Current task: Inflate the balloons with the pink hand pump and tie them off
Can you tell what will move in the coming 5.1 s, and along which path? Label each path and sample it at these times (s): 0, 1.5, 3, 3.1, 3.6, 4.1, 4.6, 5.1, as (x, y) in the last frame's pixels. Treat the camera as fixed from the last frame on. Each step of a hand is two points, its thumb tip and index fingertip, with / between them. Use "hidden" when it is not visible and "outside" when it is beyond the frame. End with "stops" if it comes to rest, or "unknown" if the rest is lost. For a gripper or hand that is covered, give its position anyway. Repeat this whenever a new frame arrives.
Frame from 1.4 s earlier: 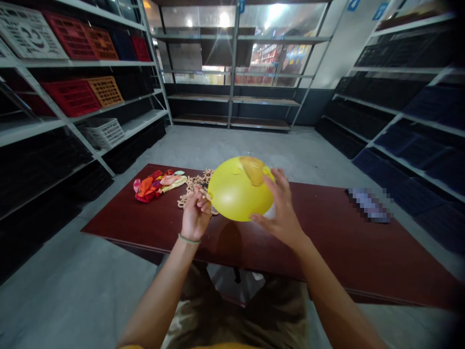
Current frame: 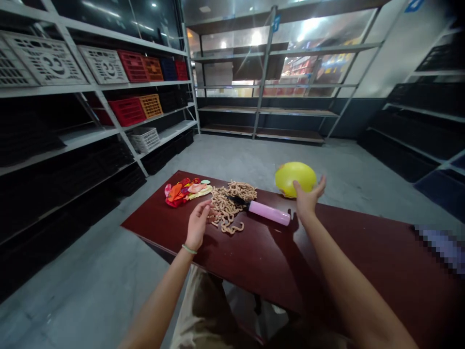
orange balloon: (175, 192) (223, 207) (211, 195) (210, 195) (211, 195) (216, 197) (209, 196) (221, 188)
pink hand pump: (263, 210) (263, 210) (252, 219) (250, 220) (251, 220) (249, 220) (264, 245) (252, 241)
left hand: (209, 206)/(211, 201) (222, 214)/(227, 208) (211, 192)/(213, 189) (212, 192)/(214, 188) (215, 191)/(217, 189) (222, 192)/(227, 194) (214, 191)/(219, 198) (227, 199)/(233, 206)

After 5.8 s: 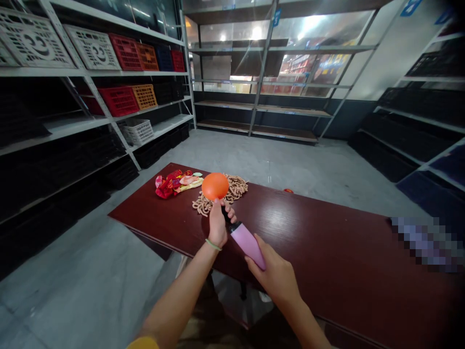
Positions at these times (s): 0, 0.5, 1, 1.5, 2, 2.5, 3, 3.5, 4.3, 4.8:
orange balloon: (215, 186) (195, 182) (191, 179) (207, 170) (187, 169) (213, 171) (193, 172) (215, 169) (201, 167) (215, 170)
pink hand pump: (243, 238) (247, 245) (247, 250) (243, 211) (240, 210) (245, 211) (242, 211) (244, 210) stops
left hand: (218, 196)/(223, 203) (206, 191)/(211, 198) (199, 189)/(204, 196) (213, 180)/(218, 187) (194, 176)/(200, 181) (224, 182)/(227, 187) (206, 178)/(210, 183) (221, 182)/(225, 187) (215, 179)/(219, 184) (224, 183)/(228, 188)
right hand: (252, 256)/(254, 235) (260, 265)/(261, 242) (261, 274)/(262, 249) (252, 228)/(253, 209) (260, 225)/(255, 207) stops

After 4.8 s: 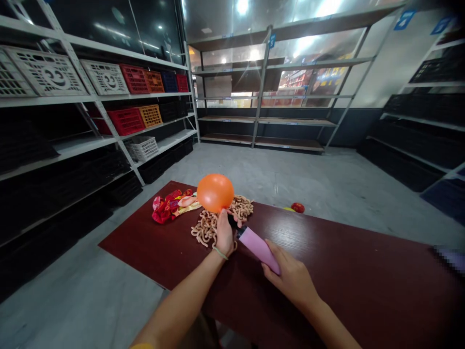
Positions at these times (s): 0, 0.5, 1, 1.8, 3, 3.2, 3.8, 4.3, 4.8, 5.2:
orange balloon: (215, 193) (187, 194) (183, 196) (189, 196) (226, 182) (220, 179) (214, 198) (230, 199) (224, 204) (243, 211)
pink hand pump: (253, 241) (252, 245) (255, 245) (246, 242) (250, 230) (248, 232) (259, 236) stops
short beige string: hidden hidden hidden hidden hidden hidden (226, 248) (244, 239) (264, 251) (275, 255)
left hand: (225, 208)/(230, 214) (206, 204)/(212, 209) (204, 203)/(210, 208) (214, 207)/(217, 211) (230, 209)/(232, 218) (223, 204)/(225, 214) (200, 225)/(199, 236) (234, 239)/(234, 240) (240, 242)/(241, 246) (247, 247)/(245, 258)
right hand: (267, 262)/(263, 240) (271, 264)/(266, 242) (276, 266)/(269, 243) (264, 263)/(259, 240) (262, 242)/(260, 223) (259, 239)/(254, 224) (235, 247)/(233, 246) (251, 239)/(248, 238) (268, 241)/(266, 241) (284, 244)/(278, 242)

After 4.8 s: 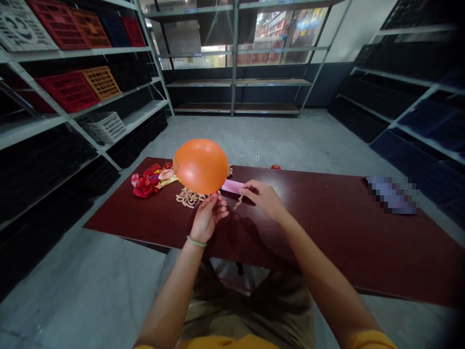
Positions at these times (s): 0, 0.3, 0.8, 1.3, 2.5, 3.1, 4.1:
orange balloon: (201, 166) (219, 168) (244, 195) (253, 208) (237, 173) (262, 195) (227, 189)
short beige string: (240, 199) (245, 196) (233, 211) (241, 222) (223, 202) (229, 198) (235, 203)
left hand: (219, 195)/(221, 199) (224, 197)/(224, 207) (231, 206)/(232, 220) (237, 211)/(227, 227) (212, 194)/(204, 200) (235, 201)/(232, 216) (224, 208)/(216, 216)
right hand: (243, 190)/(241, 191) (251, 186)/(248, 186) (235, 192)/(234, 196) (230, 199)/(228, 201) (220, 204)/(218, 205) (248, 212)/(239, 207) (248, 202)/(245, 208)

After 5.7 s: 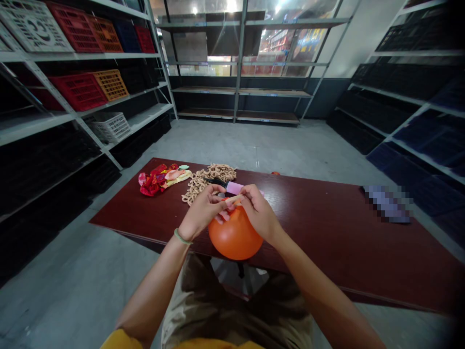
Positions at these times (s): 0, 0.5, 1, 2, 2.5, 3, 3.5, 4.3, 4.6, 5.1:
orange balloon: (236, 230) (235, 231) (236, 231) (243, 206) (250, 222) (251, 230) (256, 230) (246, 210) stops
short beige string: (233, 200) (234, 207) (230, 205) (238, 205) (238, 207) (239, 206) (238, 203) (236, 207) (235, 206) (237, 212)
left hand: (233, 202)/(226, 196) (224, 203)/(229, 197) (229, 198)/(225, 206) (233, 202)/(233, 207) (243, 212)/(241, 217) (246, 212)/(242, 218) (242, 206)/(242, 214) (243, 205)/(236, 207) (240, 205)/(235, 205) (236, 205)/(235, 204)
right hand: (243, 196)/(240, 196) (240, 198)/(237, 202) (239, 199)/(233, 197) (250, 197)/(245, 199) (241, 203)/(238, 206) (241, 204)/(239, 207) (242, 200)/(241, 194) (242, 208)/(243, 209) (241, 209)/(243, 212) (241, 207)/(239, 206)

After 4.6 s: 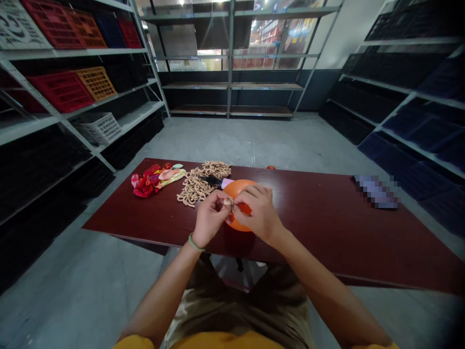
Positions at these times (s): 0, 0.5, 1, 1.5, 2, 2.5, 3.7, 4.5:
orange balloon: (241, 205) (242, 207) (244, 210) (240, 210) (242, 201) (242, 176) hidden hidden
left hand: (233, 201)/(229, 202) (229, 202)/(229, 201) (226, 196)/(227, 195) (221, 194)/(218, 192) (215, 189)/(215, 189) (215, 190)/(213, 189) (151, 187)/(153, 182) (135, 191)/(138, 187)
right hand: (234, 205)/(236, 208) (234, 203)/(233, 203) (238, 203)/(238, 206) (241, 212)/(237, 215) (244, 215)/(244, 199) (260, 188)/(264, 169) (219, 165)/(224, 158) (158, 186)/(159, 186)

